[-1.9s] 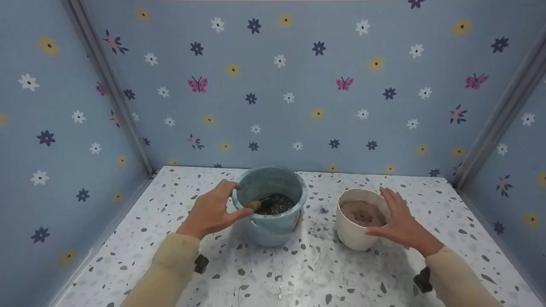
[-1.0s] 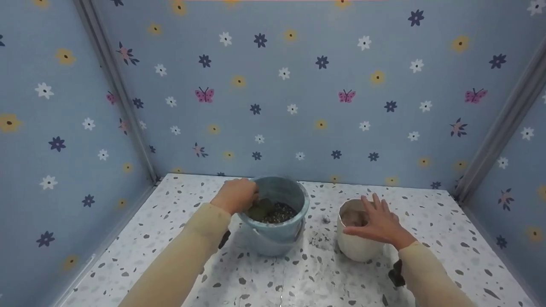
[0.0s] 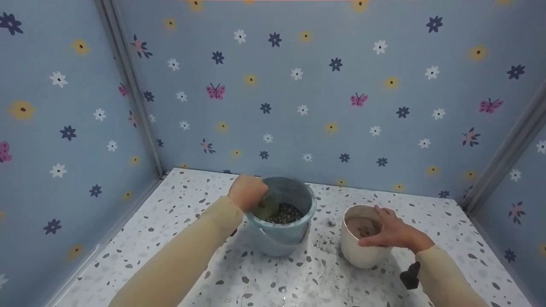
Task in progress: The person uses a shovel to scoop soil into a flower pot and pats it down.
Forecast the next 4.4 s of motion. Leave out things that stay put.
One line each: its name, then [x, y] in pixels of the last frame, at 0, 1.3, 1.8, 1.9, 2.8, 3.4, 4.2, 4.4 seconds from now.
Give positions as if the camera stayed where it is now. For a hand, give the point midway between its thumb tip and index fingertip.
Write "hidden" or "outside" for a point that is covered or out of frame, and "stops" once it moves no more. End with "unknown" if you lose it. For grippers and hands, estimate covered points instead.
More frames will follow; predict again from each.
small green shovel with wooden handle: [266, 206] [272, 206] [276, 208] [276, 208] [282, 208] [282, 205] [279, 201] [278, 200]
left hand: [250, 193] [259, 197] [262, 201] [263, 202] [266, 199] [265, 197] [260, 194] [260, 194]

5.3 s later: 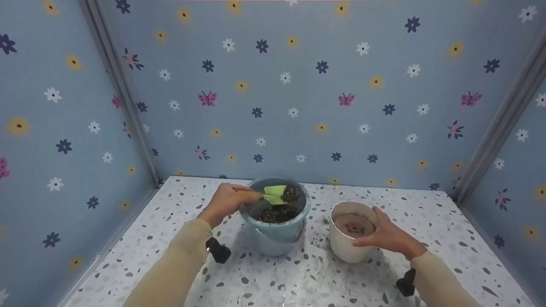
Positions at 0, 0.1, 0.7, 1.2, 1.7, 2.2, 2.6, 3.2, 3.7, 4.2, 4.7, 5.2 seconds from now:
small green shovel with wooden handle: [273, 194] [275, 192] [303, 190] [326, 194] [339, 205] [344, 210] [345, 211] [350, 214] [352, 214] [340, 200] [310, 186] [284, 184]
left hand: [254, 192] [256, 190] [283, 186] [307, 191] [323, 202] [329, 204] [329, 206] [330, 207] [331, 207] [318, 193] [290, 182] [266, 180]

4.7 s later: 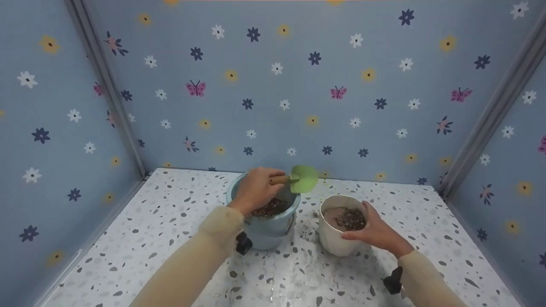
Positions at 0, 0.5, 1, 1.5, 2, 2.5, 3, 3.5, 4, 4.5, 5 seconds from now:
small green shovel with wooden handle: [299, 179] [274, 177] [259, 187] [249, 198] [251, 203] [256, 204] [261, 204] stops
left hand: [280, 175] [256, 173] [242, 182] [236, 188] [239, 191] [240, 196] [244, 200] stops

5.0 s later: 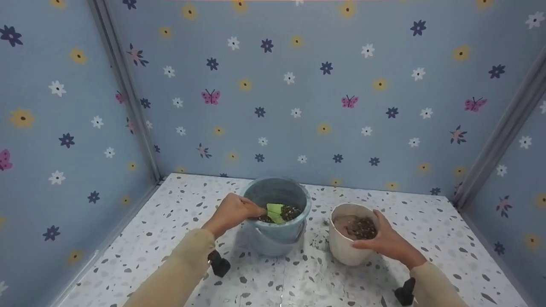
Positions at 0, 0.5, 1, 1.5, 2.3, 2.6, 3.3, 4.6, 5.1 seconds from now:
small green shovel with wooden handle: [273, 212] [272, 207] [271, 199] [280, 188] [322, 195] [328, 200] [334, 206] stops
left hand: [258, 208] [255, 204] [252, 199] [265, 186] [305, 192] [308, 200] [317, 207] [319, 203] [315, 201]

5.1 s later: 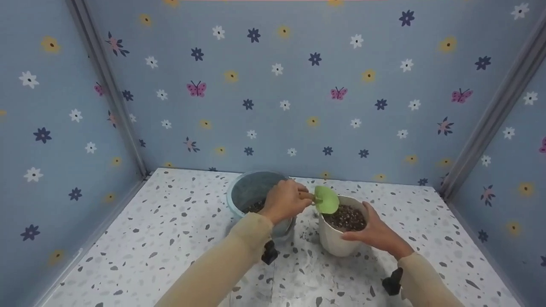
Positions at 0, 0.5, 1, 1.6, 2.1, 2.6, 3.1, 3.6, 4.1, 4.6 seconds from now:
small green shovel with wooden handle: [323, 200] [316, 192] [285, 175] [259, 177] [253, 187] [253, 197] [256, 199] [261, 203] [264, 203] [266, 204]
left hand: [304, 195] [295, 186] [265, 172] [241, 174] [238, 183] [241, 185] [244, 191] [246, 196] [247, 199] [250, 200]

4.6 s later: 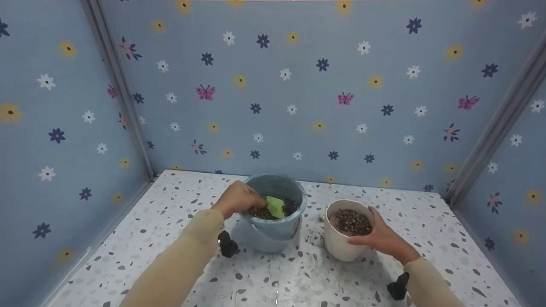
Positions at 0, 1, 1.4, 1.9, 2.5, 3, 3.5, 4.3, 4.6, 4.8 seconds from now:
small green shovel with wooden handle: [273, 206] [273, 201] [271, 200] [269, 197] [271, 191] [277, 185] [293, 187] [323, 200] [328, 207] [327, 210]
left hand: [257, 202] [257, 199] [254, 199] [252, 196] [254, 190] [259, 185] [275, 184] [304, 197] [309, 201] [310, 206]

